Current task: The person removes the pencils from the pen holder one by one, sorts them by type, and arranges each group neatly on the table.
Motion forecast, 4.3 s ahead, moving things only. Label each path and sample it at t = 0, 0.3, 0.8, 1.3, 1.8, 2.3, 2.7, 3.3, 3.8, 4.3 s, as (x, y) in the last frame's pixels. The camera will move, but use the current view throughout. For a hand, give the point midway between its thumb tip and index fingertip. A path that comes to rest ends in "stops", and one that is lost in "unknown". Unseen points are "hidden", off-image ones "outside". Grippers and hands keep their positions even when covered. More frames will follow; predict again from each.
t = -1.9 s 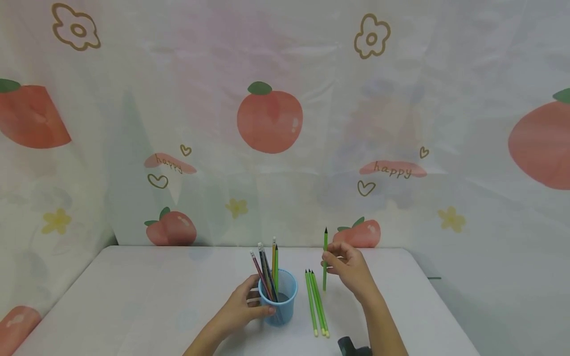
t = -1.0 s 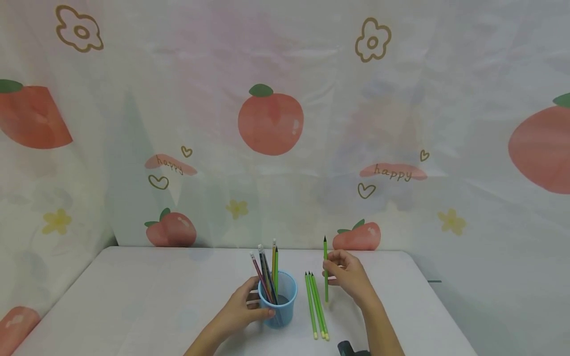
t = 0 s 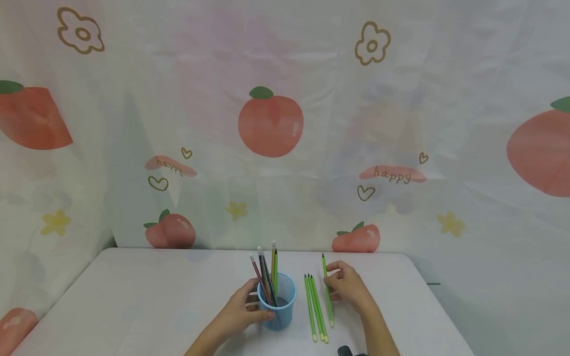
green pencil: (328, 290) (328, 298) (325, 306) stops
green pencil: (275, 273) (275, 273) (275, 273) (275, 273) (275, 273) (277, 273) (282, 280) (287, 277) (296, 271) (304, 265)
right hand: (335, 274) (335, 281) (335, 287) (329, 281) (296, 266) (289, 270) (292, 275) (297, 269) (307, 263) (316, 258)

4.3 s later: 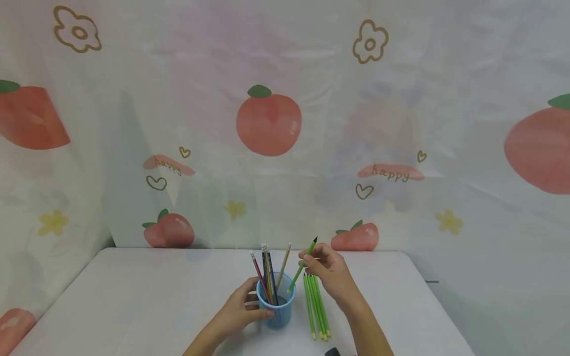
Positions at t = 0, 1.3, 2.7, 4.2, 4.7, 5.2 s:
green pencil: (303, 264) (321, 259) (329, 278) (330, 301) (324, 303) (326, 306)
right hand: (315, 257) (331, 250) (335, 260) (334, 284) (328, 279) (297, 285)

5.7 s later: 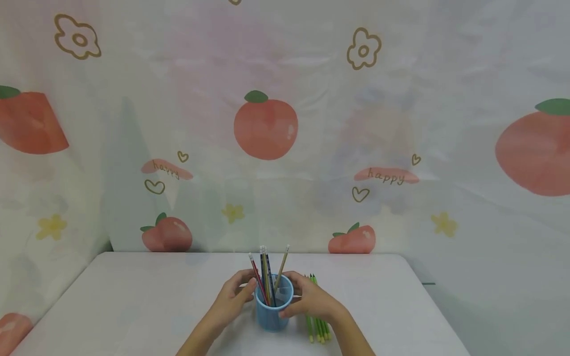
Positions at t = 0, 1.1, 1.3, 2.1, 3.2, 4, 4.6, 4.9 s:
red striped pencil: (259, 280) (256, 273) (254, 270) (244, 265) (235, 273) (231, 293) (224, 304) (221, 309)
left hand: (268, 273) (271, 266) (267, 262) (253, 253) (249, 258) (245, 269) (239, 280) (238, 285)

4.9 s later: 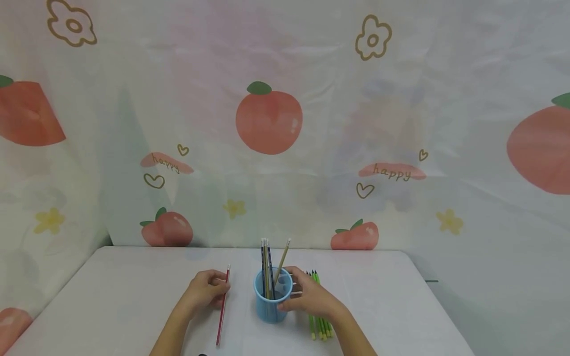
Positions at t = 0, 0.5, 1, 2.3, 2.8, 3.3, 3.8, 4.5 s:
red striped pencil: (223, 307) (218, 312) stops
dark blue striped pencil: (264, 270) (264, 270) (264, 270) (264, 270) (260, 270) (261, 272) (253, 274) (244, 266)
left hand: (239, 282) (237, 288) (234, 288) (265, 262) (267, 265) (268, 263) (265, 265) (252, 252)

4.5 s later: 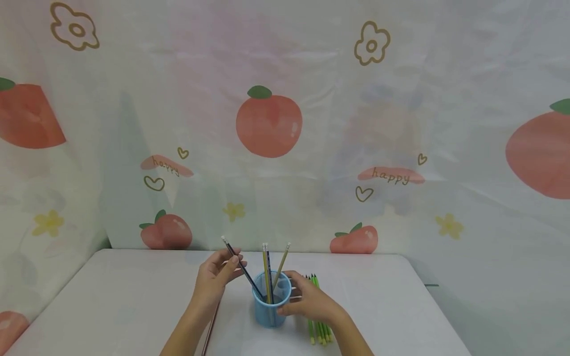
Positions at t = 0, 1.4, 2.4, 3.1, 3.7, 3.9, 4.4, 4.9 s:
dark blue striped pencil: (243, 269) (218, 266) (211, 274) (209, 286) (207, 297) (205, 302) (205, 310) (204, 313)
left hand: (251, 254) (229, 246) (225, 252) (227, 258) (229, 268) (229, 273) (227, 281) (226, 286)

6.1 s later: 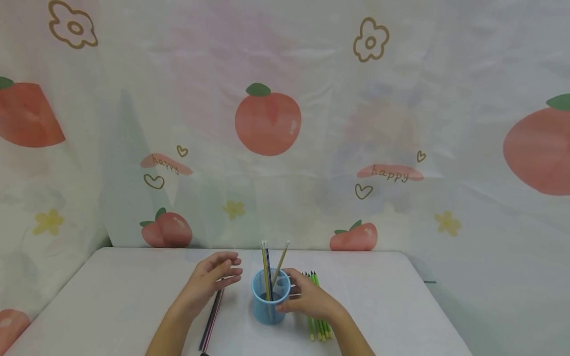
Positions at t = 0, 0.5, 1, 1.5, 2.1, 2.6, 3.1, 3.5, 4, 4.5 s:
yellow pencil: (265, 271) (265, 271) (265, 271) (261, 273) (253, 278) (249, 274) (245, 272) (241, 269) (232, 263) (224, 262)
left hand: (246, 258) (254, 253) (257, 254) (260, 257) (261, 263) (257, 259) (249, 254) (243, 250) (233, 245) (226, 242)

